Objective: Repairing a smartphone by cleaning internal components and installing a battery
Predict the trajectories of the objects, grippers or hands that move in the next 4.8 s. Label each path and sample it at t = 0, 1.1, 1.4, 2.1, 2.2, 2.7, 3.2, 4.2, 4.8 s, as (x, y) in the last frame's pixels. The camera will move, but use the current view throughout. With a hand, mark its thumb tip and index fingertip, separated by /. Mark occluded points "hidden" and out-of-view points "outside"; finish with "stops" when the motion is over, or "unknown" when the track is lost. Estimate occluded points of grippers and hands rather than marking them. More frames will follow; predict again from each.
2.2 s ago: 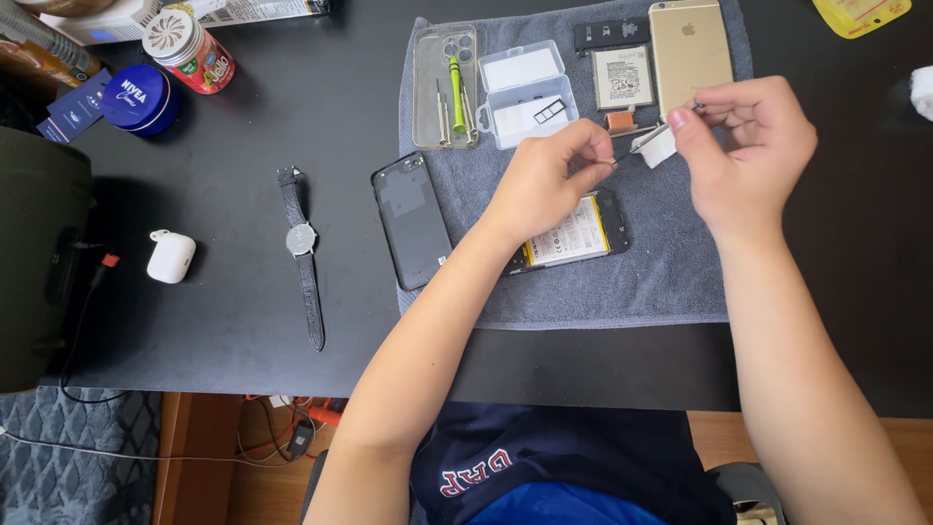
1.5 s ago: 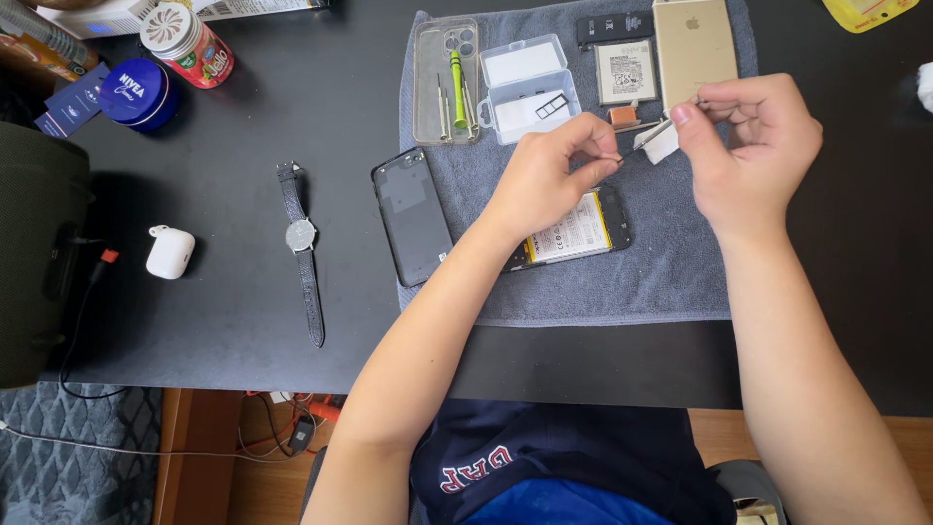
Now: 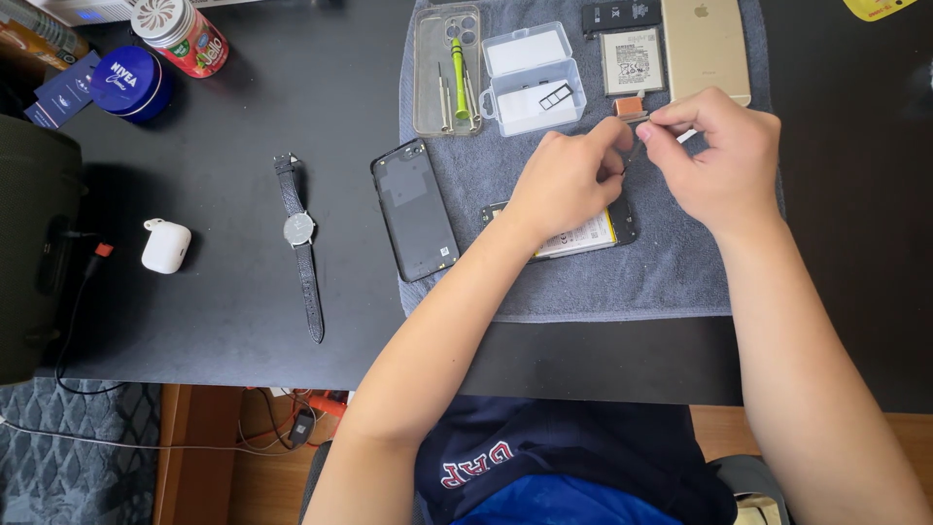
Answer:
left hand: (608, 182)/(624, 150) (588, 175)/(607, 151) (585, 171)/(602, 152) (579, 167)/(596, 157) stops
right hand: (646, 122)/(660, 124) (638, 125)/(646, 128) (637, 135)/(645, 130) stops

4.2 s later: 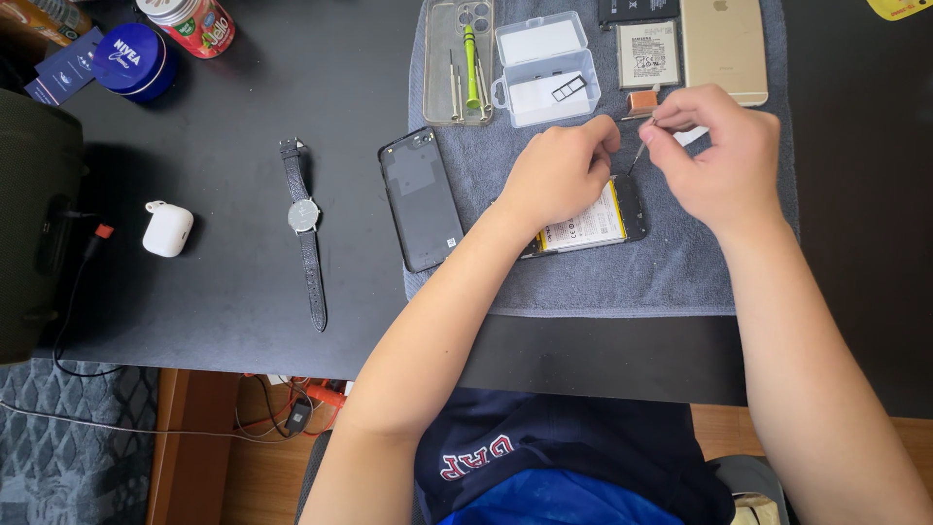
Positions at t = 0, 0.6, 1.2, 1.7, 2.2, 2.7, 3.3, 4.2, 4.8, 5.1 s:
thin silver precision screwdriver: (643, 146) (643, 147) (663, 132) (675, 122) (673, 124) (681, 123) stops
left hand: (592, 163)/(611, 152) (592, 163)/(609, 151) (586, 137)/(595, 126) (523, 119)/(528, 128) (509, 88)/(522, 94) (512, 95)/(523, 109) (516, 87)/(530, 104) (517, 81)/(524, 94) (524, 85)/(528, 89) (567, 126)/(575, 126)
right hand: (649, 128)/(661, 119) (646, 132)/(667, 124) (671, 106)/(690, 105) (688, 92)/(717, 90) (683, 96)/(709, 94) (690, 95)/(718, 93) stops

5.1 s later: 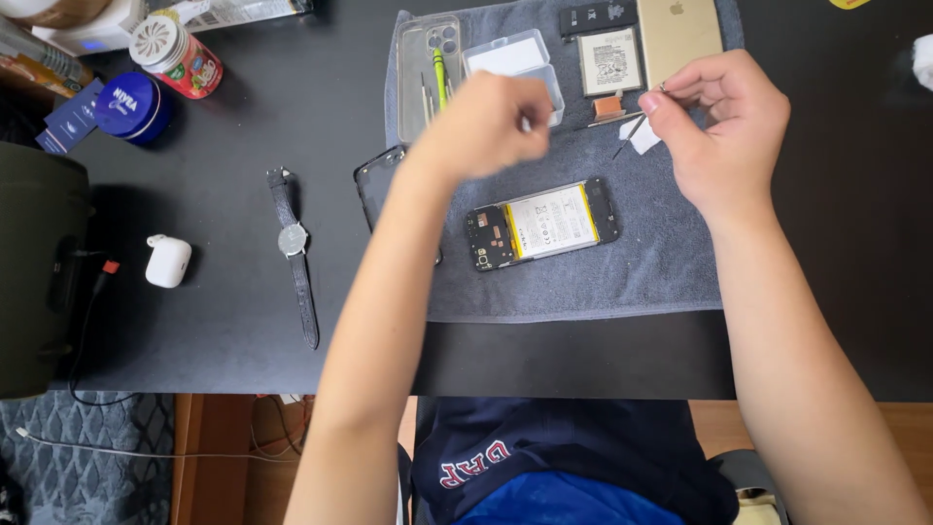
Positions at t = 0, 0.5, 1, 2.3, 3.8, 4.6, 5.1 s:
thin silver precision screwdriver: (639, 124) (634, 125) (635, 127) (634, 126) (624, 140) (611, 191) (614, 202)
left hand: (531, 135)/(538, 135) (549, 174)/(550, 178) (548, 165)/(558, 169) (571, 174)/(573, 160) (582, 199)/(596, 170) (596, 230)/(603, 202) (593, 235)/(605, 210)
right hand: (647, 92)/(669, 88) (643, 93)/(668, 91) (642, 95)/(669, 90) (644, 92)/(679, 90) (619, 130)/(642, 123) (612, 181)/(621, 176) (620, 195)/(619, 194)

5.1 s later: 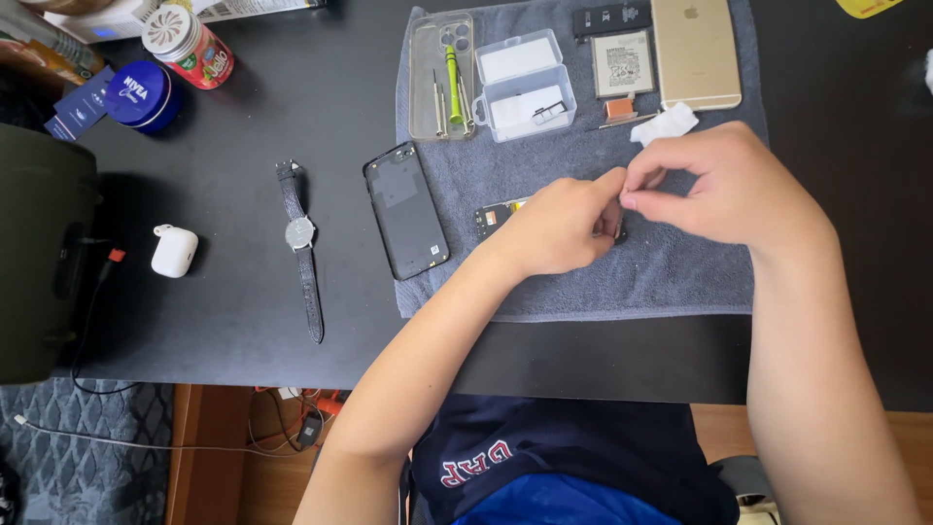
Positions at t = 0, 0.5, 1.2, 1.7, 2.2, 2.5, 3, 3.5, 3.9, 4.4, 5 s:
thin silver precision screwdriver: (625, 206) (635, 216) (646, 194) (693, 177) (710, 164) (682, 158) (669, 165) (672, 167) (674, 165) (669, 166) (676, 159)
left hand: (602, 238)/(616, 214) (597, 253)/(612, 248) (611, 239)/(607, 252) (610, 244)/(609, 253) (617, 256)/(613, 242) (591, 206)/(598, 205) (618, 206)/(620, 194) (620, 203)/(627, 190) (614, 196)/(626, 185) (610, 199)/(626, 185) (618, 193)/(627, 177)
right hand: (631, 199)/(631, 198) (634, 197)/(647, 192) (646, 177)/(660, 168) (700, 146)/(716, 137) (727, 133)/(758, 130) (709, 126)/(739, 121) (700, 137)/(724, 135) (704, 138)/(726, 140) (707, 139)/(731, 140) (692, 142)/(718, 143) (707, 131)/(736, 134)

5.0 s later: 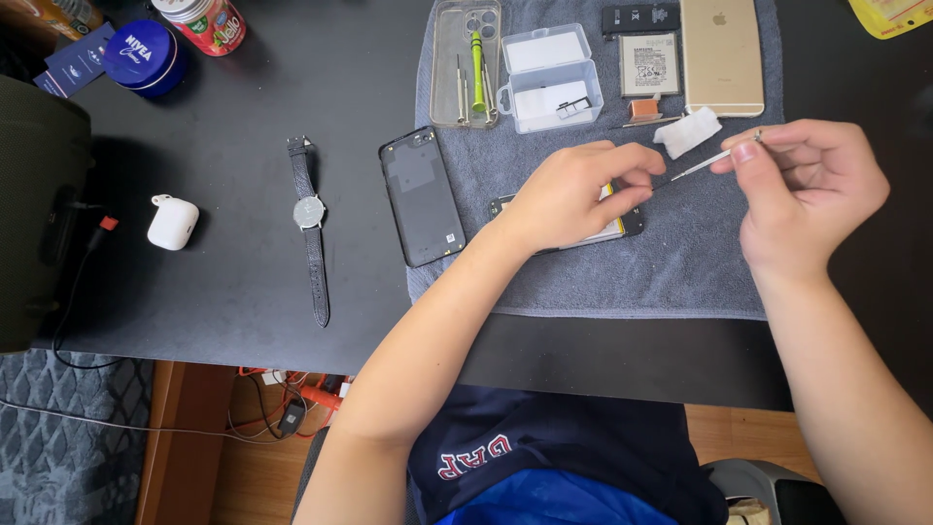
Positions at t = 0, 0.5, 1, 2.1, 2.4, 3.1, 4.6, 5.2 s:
thin silver precision screwdriver: (707, 162) (702, 163) (712, 163) (720, 165) (704, 172) (735, 162) (721, 168) (666, 193)
left hand: (647, 191)/(658, 176) (641, 199)/(659, 180) (654, 195)/(663, 178) (654, 191)/(664, 173) (652, 198)/(662, 182) (653, 192)/(659, 189) (654, 195)/(658, 175) (626, 228)/(657, 202)
right hand: (741, 136)/(771, 140) (731, 137)/(756, 141) (745, 137)/(774, 142) (762, 144)/(795, 151) (739, 152)/(762, 157) (784, 135)/(821, 144) (766, 145)/(799, 153) (673, 180)/(690, 179)

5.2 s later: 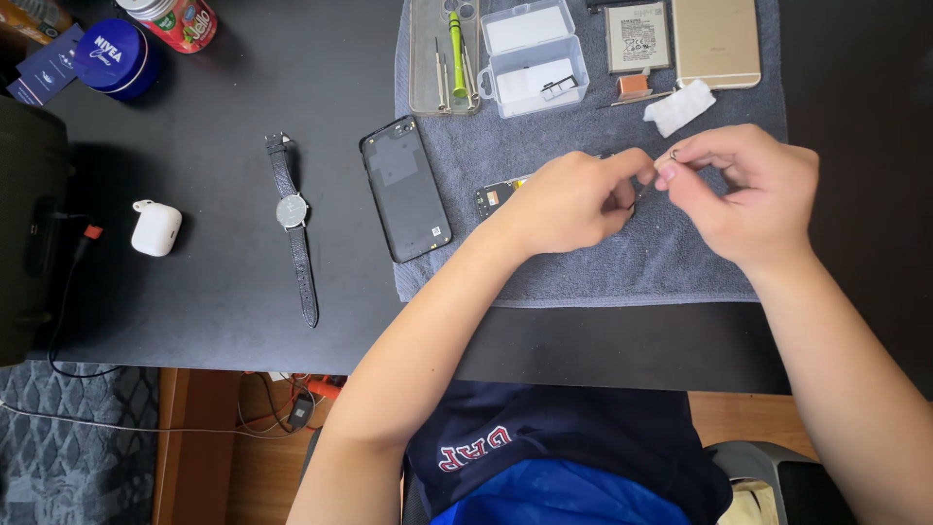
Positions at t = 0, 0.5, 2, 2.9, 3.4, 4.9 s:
thin silver precision screwdriver: (655, 175) (645, 182) (637, 192) stops
left hand: (616, 213)/(647, 184) (611, 211)/(629, 196) (561, 163)/(578, 155) stops
right hand: (662, 162)/(679, 160) (654, 167)/(665, 163) (641, 179)/(651, 173) (635, 178)/(659, 176) (635, 184)/(650, 178) (639, 179)/(649, 177)

